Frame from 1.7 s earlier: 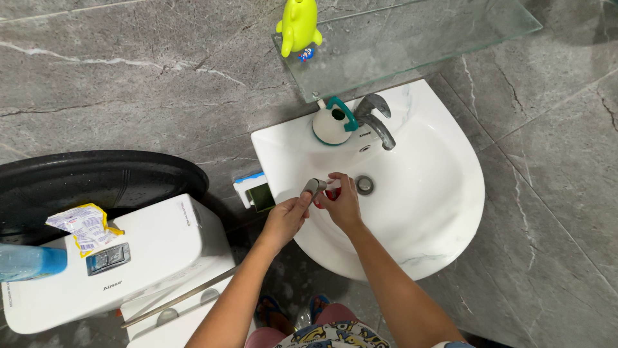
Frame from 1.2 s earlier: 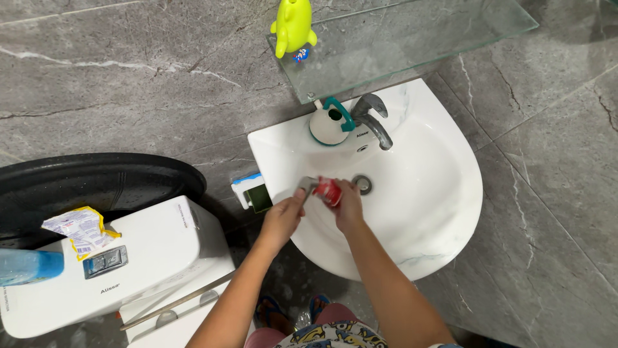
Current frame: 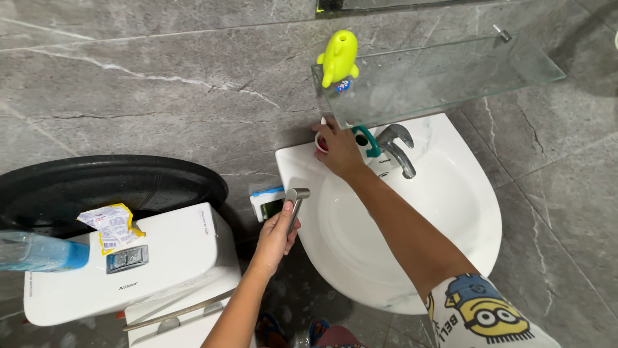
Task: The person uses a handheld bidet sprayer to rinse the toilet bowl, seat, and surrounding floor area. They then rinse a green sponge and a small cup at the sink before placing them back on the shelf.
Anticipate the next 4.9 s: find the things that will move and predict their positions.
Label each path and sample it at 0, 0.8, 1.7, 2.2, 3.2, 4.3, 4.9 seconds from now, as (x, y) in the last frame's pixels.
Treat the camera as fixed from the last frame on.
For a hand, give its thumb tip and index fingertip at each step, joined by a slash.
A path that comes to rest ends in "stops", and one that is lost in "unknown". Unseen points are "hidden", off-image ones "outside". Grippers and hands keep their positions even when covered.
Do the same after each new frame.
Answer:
metal handheld bidet sprayer: (295, 206) (293, 209) (323, 208) (318, 208) (304, 207) (321, 215) (323, 215)
lime green dolphin toy: (339, 58) (339, 58) (339, 58) (339, 58) (339, 58) (347, 207) (348, 215)
small blue patterned toy: (343, 86) (373, 90) (341, 207) (341, 188) (342, 145) (337, 143) (337, 143)
left hand: (287, 203)/(297, 228) (283, 206)/(296, 231) (321, 209)/(319, 236) (316, 208)/(315, 236) (298, 206)/(304, 233) (317, 215)/(318, 240) (319, 214)/(319, 238)
right hand: (316, 156)/(315, 128) (364, 95)/(378, 97) (339, 204)/(333, 204) (345, 202)/(350, 200) (336, 149)/(344, 139) (341, 219)/(348, 194) (341, 227)/(350, 206)

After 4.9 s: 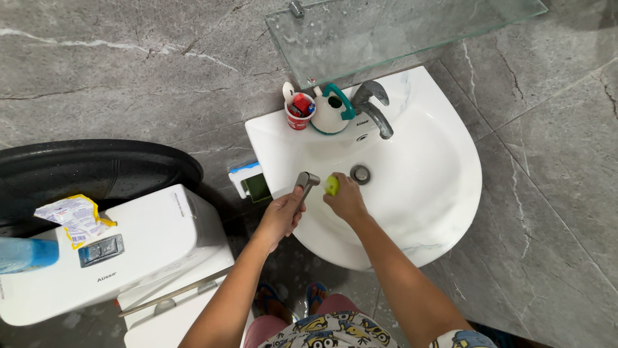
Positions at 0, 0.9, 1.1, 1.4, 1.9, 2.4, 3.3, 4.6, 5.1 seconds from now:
metal handheld bidet sprayer: (303, 188) (304, 185) (305, 185) (307, 186) (286, 186) (253, 191) (191, 173) (138, 138) (163, 172)
lime green dolphin toy: (332, 185) (329, 184) (331, 186) (331, 181) (324, 178) (332, 160) (276, 142) (358, 173) (362, 174)
left hand: (299, 187)/(301, 212) (300, 184)/(303, 210) (301, 185)/(303, 210) (304, 186)/(305, 213) (276, 182)/(288, 206) (241, 185)/(260, 208) (165, 167)/(207, 177) (102, 134)/(159, 151) (132, 164)/(177, 183)
right hand: (326, 197)/(334, 175) (339, 176)/(323, 176) (341, 178)/(324, 178) (342, 174)/(328, 174) (323, 177)/(331, 166) (327, 175)/(330, 143) (271, 177)/(276, 148) (370, 122)/(378, 113) (355, 185)/(370, 166)

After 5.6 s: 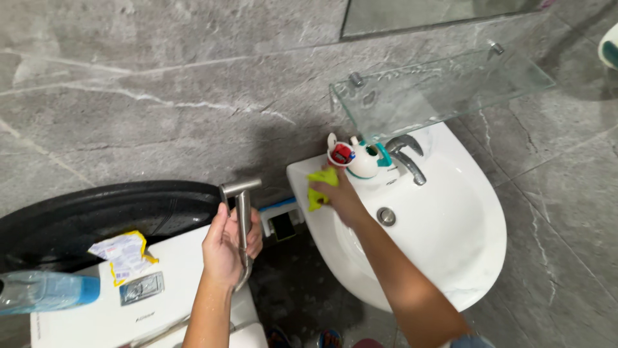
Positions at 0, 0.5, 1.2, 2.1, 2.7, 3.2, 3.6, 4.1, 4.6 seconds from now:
metal handheld bidet sprayer: (243, 210) (249, 211) (256, 211) (265, 223) (245, 255) (261, 314) outside outside outside
lime green dolphin toy: (322, 187) (305, 163) (308, 167) stops
left hand: (220, 204)/(253, 220) (225, 204)/(258, 220) (236, 200)/(267, 218) (245, 211)/(274, 234) (224, 251)/(257, 257) (226, 329)/(249, 311) outside outside outside
right hand: (313, 183)/(323, 167) (309, 177)/(311, 155) (316, 136)/(317, 99) (515, 112)/(487, 65) (280, 200)/(252, 200) (256, 338)/(249, 328) outside outside outside

